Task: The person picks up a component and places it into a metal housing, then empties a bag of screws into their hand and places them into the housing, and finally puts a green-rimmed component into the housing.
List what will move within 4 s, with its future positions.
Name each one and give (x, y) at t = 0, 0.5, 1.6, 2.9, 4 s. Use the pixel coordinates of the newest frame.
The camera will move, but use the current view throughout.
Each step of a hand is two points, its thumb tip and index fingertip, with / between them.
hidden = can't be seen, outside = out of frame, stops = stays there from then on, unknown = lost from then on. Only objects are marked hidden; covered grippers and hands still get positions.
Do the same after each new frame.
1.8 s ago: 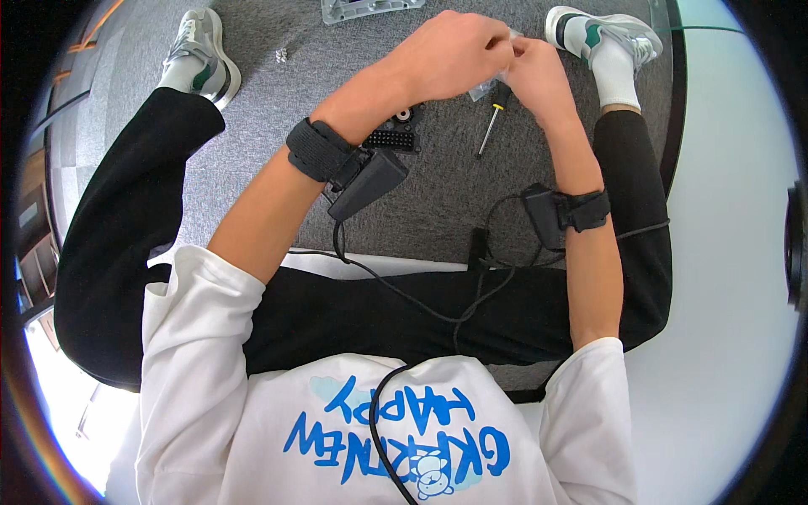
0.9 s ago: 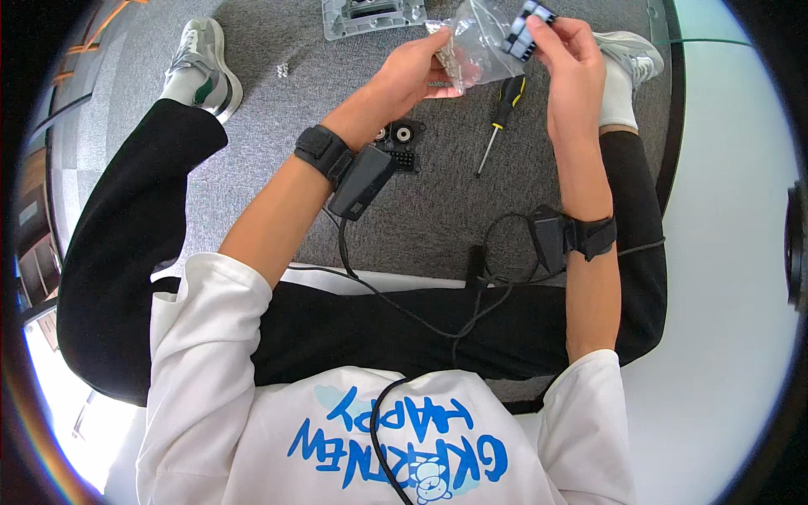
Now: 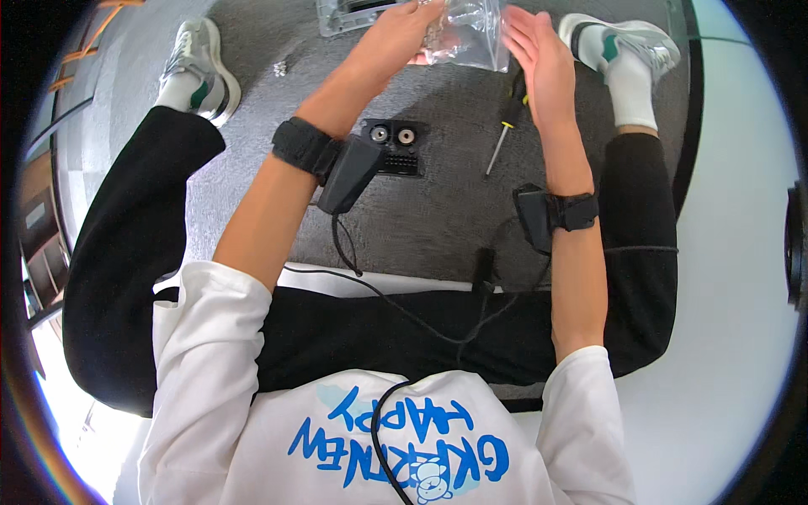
clear plastic bag: (467, 34) (528, 37) (529, 52) (501, 32) (259, 24)
bunch of silver metal pins: (436, 34) (513, 49) (507, 67) (504, 78) (458, 83)
left hand: (433, 5)/(449, 21) (511, 23)/(479, 31) (530, 20)/(521, 5) outside (227, 27)/(228, 22)
right hand: (536, 19)/(507, 12) (577, 37)/(532, 2) (535, 34)/(508, 2) (521, 40)/(499, 34) (450, 51)/(443, 77)

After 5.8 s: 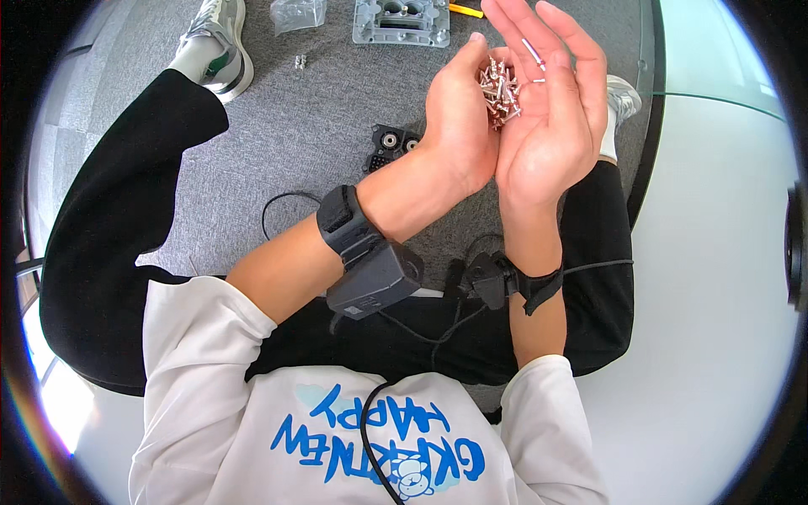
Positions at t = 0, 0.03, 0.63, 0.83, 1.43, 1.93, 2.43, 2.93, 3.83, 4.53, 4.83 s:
bunch of silver metal pins: (499, 91) (498, 91) (508, 97) (515, 103) hidden hidden hidden hidden hidden hidden hidden
single silver metal pin: (539, 81) (538, 79) (561, 80) (576, 82) (472, 146) (432, 173) (418, 175) hidden hidden hidden hidden
left hand: (473, 38)/(518, 50) (472, 37)/(518, 48) (496, 58)/(541, 73) (504, 59)/(548, 75) outside outside outside outside stops
right hand: (564, 48)/(540, 10) (565, 47)/(541, 9) (600, 66)/(581, 18) (615, 71)/(600, 21) (503, 96)/(473, 73) (436, 184)/(443, 180) (427, 172)/(425, 168) (428, 177)/(422, 173) (428, 178)/(417, 174) (424, 178)/(421, 171) (417, 185)/(419, 170)

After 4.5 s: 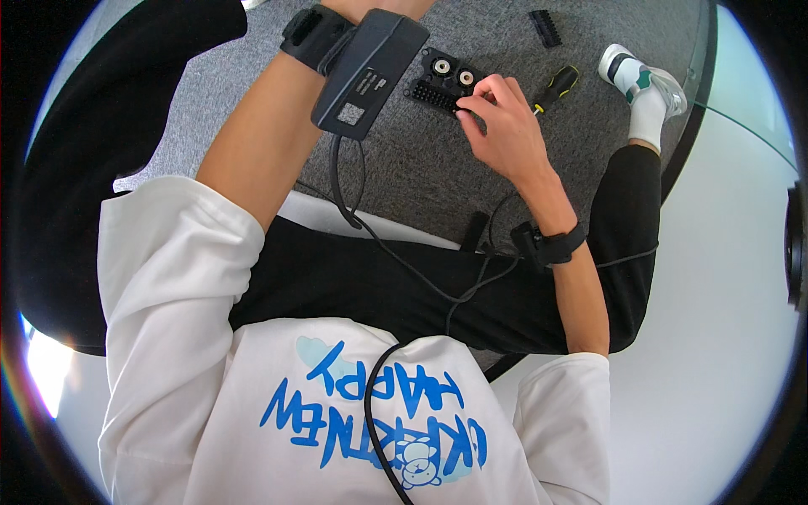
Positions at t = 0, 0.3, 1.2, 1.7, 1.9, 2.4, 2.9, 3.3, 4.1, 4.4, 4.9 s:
bunch of silver metal pins: hidden hidden (516, 14) (535, 43) (537, 45) (528, 32) (464, 2) hidden hidden hidden hidden
single silver metal pin: hidden hidden hidden hidden hidden (556, 44) (463, 112) hidden hidden hidden hidden
left hand: outside outside outside/(550, 5) (538, 15)/(566, 44) (545, 18)/(571, 46) (537, 6)/(558, 28) outside outside outside stops
right hand: (466, 117)/(464, 109) (457, 124)/(463, 107) (536, 56)/(555, 37) (538, 63)/(548, 49) (547, 61)/(553, 51) (570, 51)/(574, 42) (476, 114)/(474, 96) (472, 115)/(461, 99) (468, 117)/(455, 98) (469, 114)/(460, 98) (470, 112)/(471, 101)

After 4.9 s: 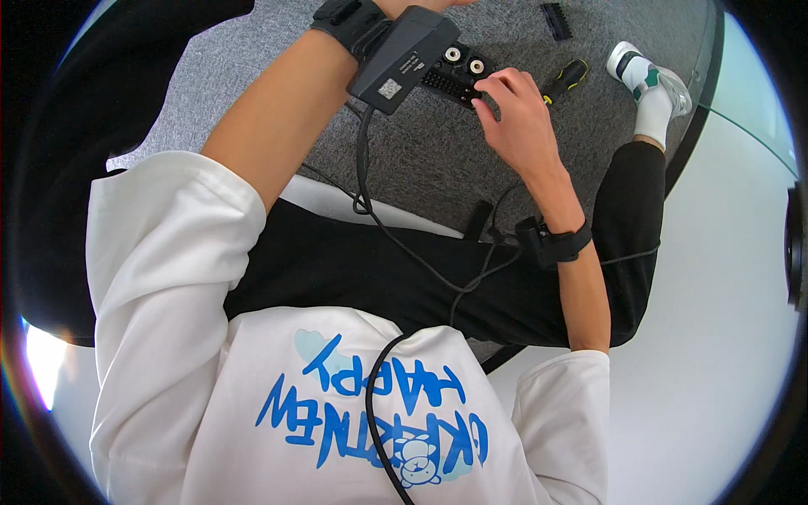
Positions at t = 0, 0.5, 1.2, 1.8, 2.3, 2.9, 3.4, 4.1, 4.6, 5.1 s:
bunch of silver metal pins: hidden (524, 21) (527, 52) (490, 1) outside outside outside (489, 8) (512, 53) (512, 51)
single silver metal pin: hidden hidden hidden (500, 79) (468, 94) hidden hidden hidden hidden hidden
left hand: outside outside/(552, 20) (544, 30)/(556, 51) outside/(522, 6) outside outside outside outside/(517, 8) (534, 36)/(543, 55) (539, 39)/(545, 58)
right hand: (480, 100)/(481, 89) (552, 59)/(561, 48) (550, 65)/(552, 55) (516, 82)/(521, 69) (474, 101)/(474, 86) (472, 99)/(471, 82) (471, 100)/(467, 79) (495, 71)/(501, 55) (513, 66)/(525, 52) (501, 72)/(512, 61)

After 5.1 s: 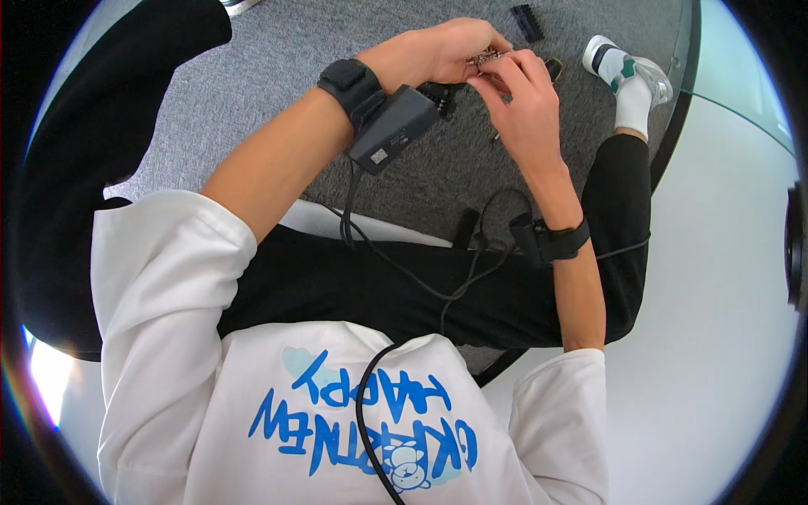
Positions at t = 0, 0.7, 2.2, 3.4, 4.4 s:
bunch of silver metal pins: (485, 58) (484, 54) hidden (460, 15) (469, 44)
single silver metal pin: hidden (501, 62) (445, 103) hidden hidden
left hand: (510, 44)/(518, 62) (502, 44)/(513, 63) outside/(492, 11) (475, 3)/(489, 20) (488, 40)/(501, 60)
right hand: (474, 81)/(483, 69) (502, 67)/(505, 54) (446, 104)/(443, 88) (449, 94)/(455, 86) (490, 61)/(502, 58)

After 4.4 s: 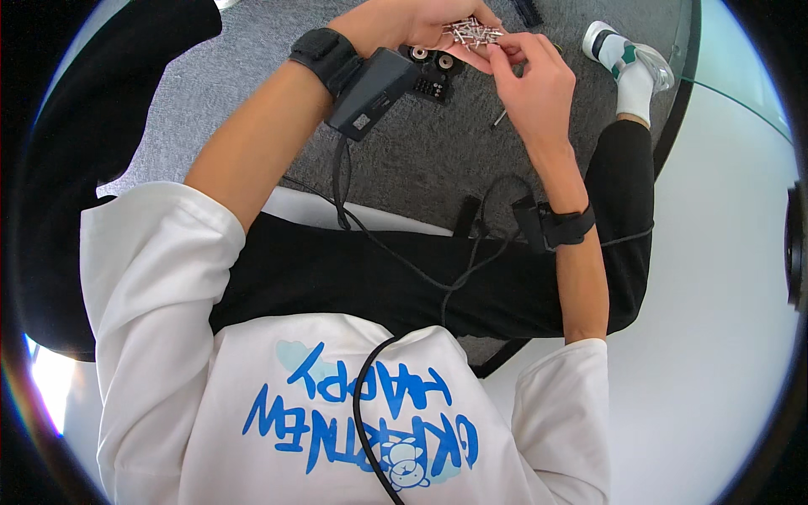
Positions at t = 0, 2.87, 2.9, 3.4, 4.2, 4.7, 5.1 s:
bunch of silver metal pins: (472, 33) (478, 48) (477, 48) (444, 8) (450, 21) stops
single silver metal pin: hidden (491, 45) (490, 45) (453, 91) hidden hidden hidden
left hand: (491, 29)/(504, 49) (495, 38)/(509, 59) (495, 38)/(508, 60) outside/(474, 1) (463, 10)/(483, 28) stops
right hand: (494, 49)/(506, 46) (499, 50)/(508, 48) (499, 50)/(508, 48) (458, 87)/(474, 88) (440, 93)/(456, 90) stops

